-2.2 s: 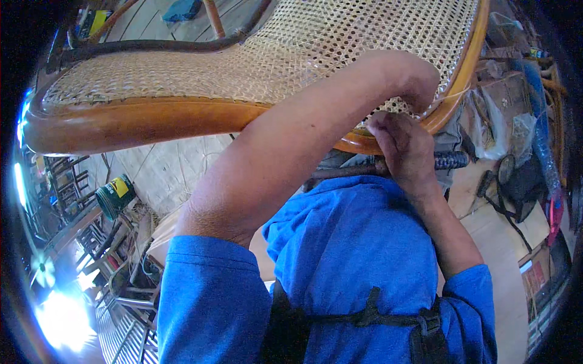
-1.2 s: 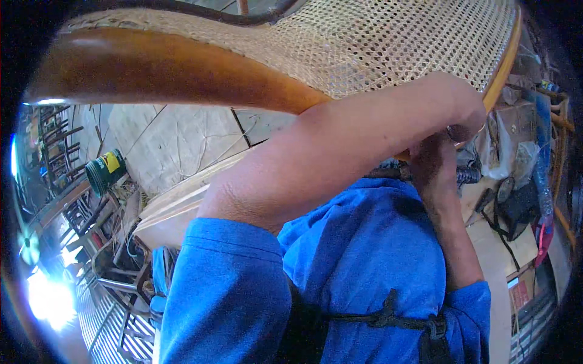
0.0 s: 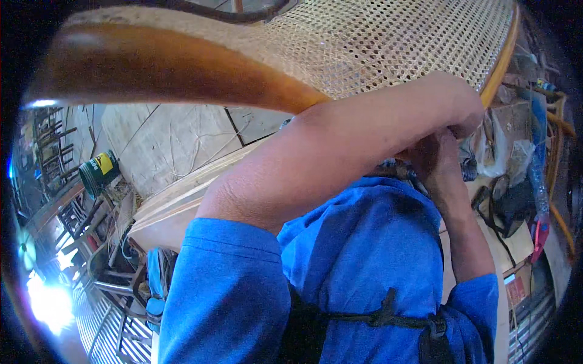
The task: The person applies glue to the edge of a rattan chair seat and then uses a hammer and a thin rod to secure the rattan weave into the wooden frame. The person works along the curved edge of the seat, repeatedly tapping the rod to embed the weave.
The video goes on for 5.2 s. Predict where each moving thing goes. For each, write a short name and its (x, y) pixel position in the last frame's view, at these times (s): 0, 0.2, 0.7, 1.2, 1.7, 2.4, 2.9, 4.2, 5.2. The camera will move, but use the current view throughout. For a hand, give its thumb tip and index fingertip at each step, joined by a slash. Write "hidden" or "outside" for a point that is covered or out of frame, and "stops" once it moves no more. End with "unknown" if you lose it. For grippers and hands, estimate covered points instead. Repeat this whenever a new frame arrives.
hammer with black wrapped grip: (399, 169) (399, 169) (419, 204) (447, 166) (451, 157) (437, 136) (432, 139) (413, 174) (407, 193)
left hand: (452, 135)/(453, 128) (451, 129)/(447, 118) (433, 122)/(426, 108) (440, 129)/(431, 118) (468, 61)/(454, 47) (373, 174)/(362, 166) (375, 185)/(356, 180) (377, 167)/(367, 157) (275, 142)/(315, 179)
right hand: (405, 138)/(404, 114) (415, 165)/(413, 140) (434, 230)/(443, 214) (450, 202)/(453, 182) (453, 203)/(455, 189) (462, 153)/(470, 168) (464, 148)/(471, 155) (425, 199)/(430, 187) (414, 205)/(420, 186)

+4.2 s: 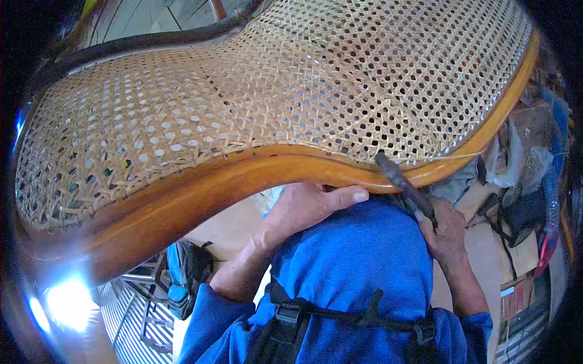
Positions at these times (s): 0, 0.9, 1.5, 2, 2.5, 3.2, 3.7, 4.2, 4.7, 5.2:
hammer with black wrapped grip: (410, 191) (399, 214) (407, 203) (407, 203) (427, 201) (398, 200) stops
small knife with dark wrapped handle: hidden hidden (494, 205) (481, 201) (495, 242) (462, 218) (440, 173) (424, 165) (426, 166) (535, 182)
left hand: (362, 195)/(356, 179) (247, 190)/(296, 208) (317, 204)/(332, 203) (319, 171)/(336, 200) (442, 252)/(440, 224) (418, 235)/(405, 228) (372, 217)/(359, 211) (355, 192)/(358, 186) (356, 192)/(353, 189) (361, 225)/(349, 221)
right hand: (420, 218)/(428, 205) (405, 226)/(415, 207) (483, 200)/(482, 197) (474, 209)/(485, 211) (489, 247)/(498, 231) (475, 222)/(485, 197) (443, 188)/(457, 181) (432, 174)/(446, 170) (431, 175)/(445, 168) (551, 161)/(537, 156)

